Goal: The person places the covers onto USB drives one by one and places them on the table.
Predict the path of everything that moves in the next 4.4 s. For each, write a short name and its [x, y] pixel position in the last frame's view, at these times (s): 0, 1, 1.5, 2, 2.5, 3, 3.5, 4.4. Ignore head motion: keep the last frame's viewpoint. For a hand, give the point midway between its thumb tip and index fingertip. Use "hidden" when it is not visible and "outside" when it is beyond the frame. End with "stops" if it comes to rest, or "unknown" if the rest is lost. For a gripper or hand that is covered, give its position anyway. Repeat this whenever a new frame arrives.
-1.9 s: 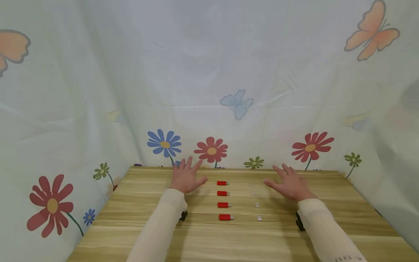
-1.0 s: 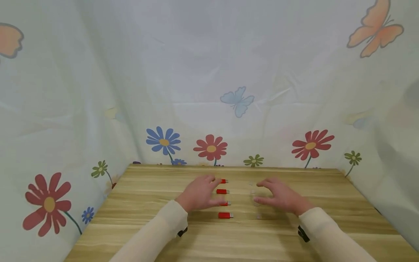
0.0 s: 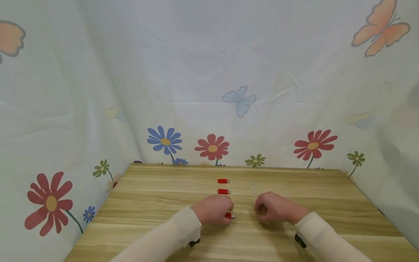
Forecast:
red USB drive: [228, 215] [230, 215] [230, 215] [230, 216] [229, 216] [228, 214] [227, 210] [226, 205]
left hand: [230, 216] [230, 214] [230, 213] [230, 214] [229, 214] [228, 213] [229, 210] [231, 205]
right hand: [259, 214] [263, 214] [262, 214] [264, 215] [264, 215] [264, 214] [263, 210] [252, 206]

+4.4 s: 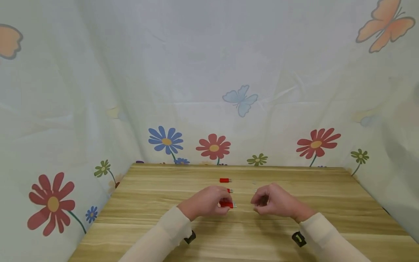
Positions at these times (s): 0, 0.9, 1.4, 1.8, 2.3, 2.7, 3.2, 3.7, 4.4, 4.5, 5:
clear plastic USB cap: [254, 206] [248, 205] [245, 205] [244, 206] [242, 206] [242, 205] [243, 206] [239, 207] [238, 205] [237, 205] hidden
right hand: [254, 206] [250, 205] [247, 205] [246, 206] [244, 205] [243, 205] [244, 205] [240, 205] [236, 204] [236, 205] [235, 211]

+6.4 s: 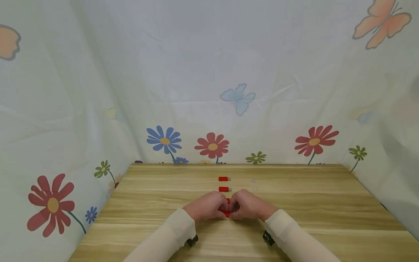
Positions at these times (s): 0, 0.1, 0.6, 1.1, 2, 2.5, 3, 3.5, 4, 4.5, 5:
left hand: [230, 213] [230, 213] [230, 213] [229, 203] [226, 202] stops
right hand: [232, 212] [232, 212] [232, 212] [239, 198] [257, 197] [259, 199] stops

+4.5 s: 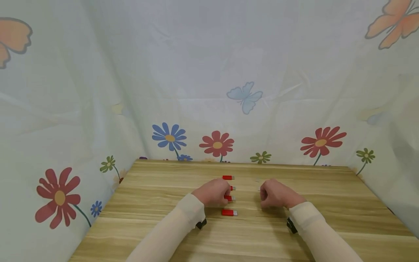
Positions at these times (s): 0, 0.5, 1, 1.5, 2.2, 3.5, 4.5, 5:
clear plastic USB cap: hidden hidden hidden [255, 193] [252, 193] [245, 195] stops
left hand: [229, 200] [230, 199] [231, 197] [231, 195] [235, 194] [238, 196] stops
right hand: [266, 200] [266, 197] [262, 195] [256, 192] [253, 192] [247, 196] stops

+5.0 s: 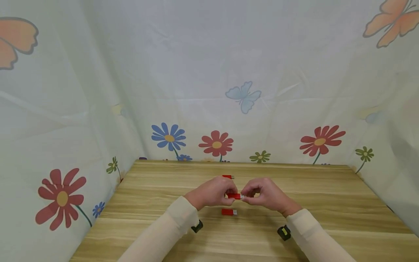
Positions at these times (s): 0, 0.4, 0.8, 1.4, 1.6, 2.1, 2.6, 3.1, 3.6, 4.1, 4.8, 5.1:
red USB drive: [236, 196] [234, 196] [232, 194] [229, 193] [228, 194] [228, 200] stops
clear plastic USB cap: [242, 196] [241, 197] [239, 195] [235, 192] hidden hidden hidden hidden hidden [234, 201] stops
left hand: [238, 198] [237, 197] [235, 196] [232, 194] [232, 196] [231, 200] [230, 200] [230, 200] [229, 201] [231, 186] stops
right hand: [243, 196] [241, 196] [238, 194] [234, 193] [234, 195] [234, 199] [233, 200] [233, 200] [235, 198] [251, 185] [258, 185] [260, 186]

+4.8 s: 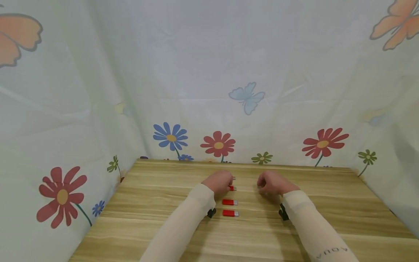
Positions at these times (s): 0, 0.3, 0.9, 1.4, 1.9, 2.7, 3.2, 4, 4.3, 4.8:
red USB drive: [231, 188] [231, 188] [232, 189] [231, 187] [228, 188] [228, 193] [230, 194] [233, 197] stops
clear plastic USB cap: hidden hidden hidden hidden hidden [250, 191] [247, 194] [241, 197] stops
left hand: [232, 188] [232, 188] [232, 189] [232, 189] [229, 190] [232, 193] [233, 195] [235, 198] stops
right hand: [260, 187] [262, 188] [263, 190] [260, 187] [256, 186] [250, 190] [248, 194] [244, 197] stops

